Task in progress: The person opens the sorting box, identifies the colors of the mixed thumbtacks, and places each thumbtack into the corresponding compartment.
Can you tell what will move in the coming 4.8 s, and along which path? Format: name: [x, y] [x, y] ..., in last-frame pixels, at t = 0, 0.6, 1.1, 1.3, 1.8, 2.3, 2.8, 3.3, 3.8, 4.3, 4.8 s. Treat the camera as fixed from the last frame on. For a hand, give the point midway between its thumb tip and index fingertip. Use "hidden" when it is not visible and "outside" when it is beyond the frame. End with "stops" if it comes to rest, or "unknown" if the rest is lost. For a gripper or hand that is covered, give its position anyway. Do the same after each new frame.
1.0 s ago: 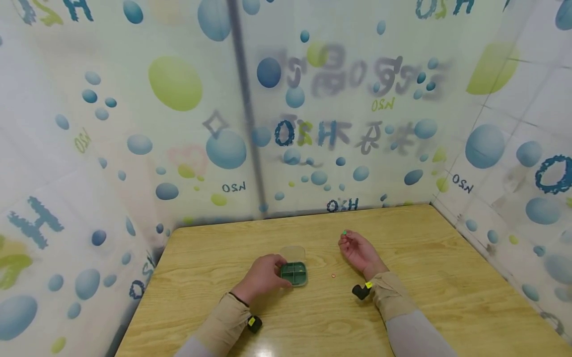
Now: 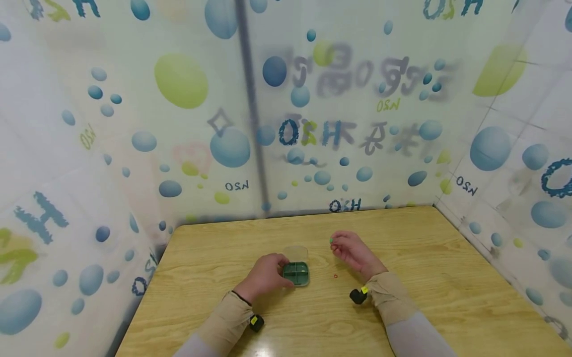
green thumbtack: [332, 240] [319, 249] [306, 262] hidden hidden hidden hidden hidden [294, 280] stops
right hand: [328, 240] [313, 252] [301, 263] [297, 267] [292, 273] [289, 274] [290, 273] [292, 276] [301, 271] [316, 262] [322, 268]

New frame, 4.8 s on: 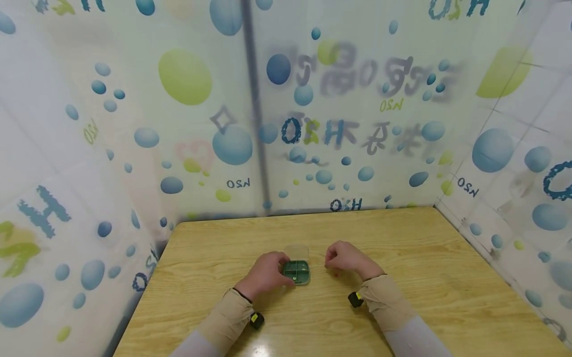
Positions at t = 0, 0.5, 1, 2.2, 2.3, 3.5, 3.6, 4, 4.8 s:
red thumbtack: hidden hidden hidden hidden hidden [341, 241] [343, 239] [351, 233] [361, 229]
right hand: [322, 267] [329, 274] [332, 275] [328, 266] [327, 265] [335, 242] [338, 240] [350, 233] [358, 231]

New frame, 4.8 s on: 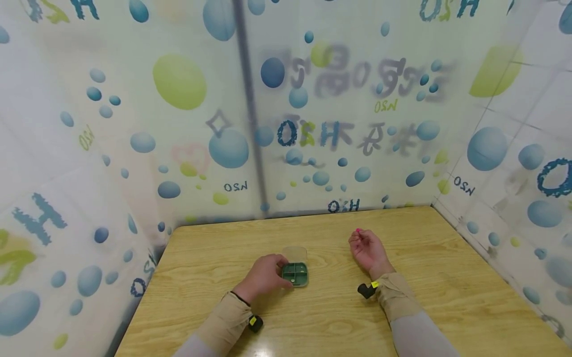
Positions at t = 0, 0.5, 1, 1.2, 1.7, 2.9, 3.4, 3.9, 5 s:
red thumbtack: [358, 230] [341, 232] [320, 250] [314, 256] hidden hidden hidden hidden [299, 282]
left hand: [286, 276] [286, 276] [287, 277] [287, 277] [286, 276] [287, 276] [287, 276] [286, 276] [275, 260]
right hand: [356, 232] [337, 234] [315, 251] [310, 257] [303, 268] [300, 272] [301, 273] [302, 273] [305, 257]

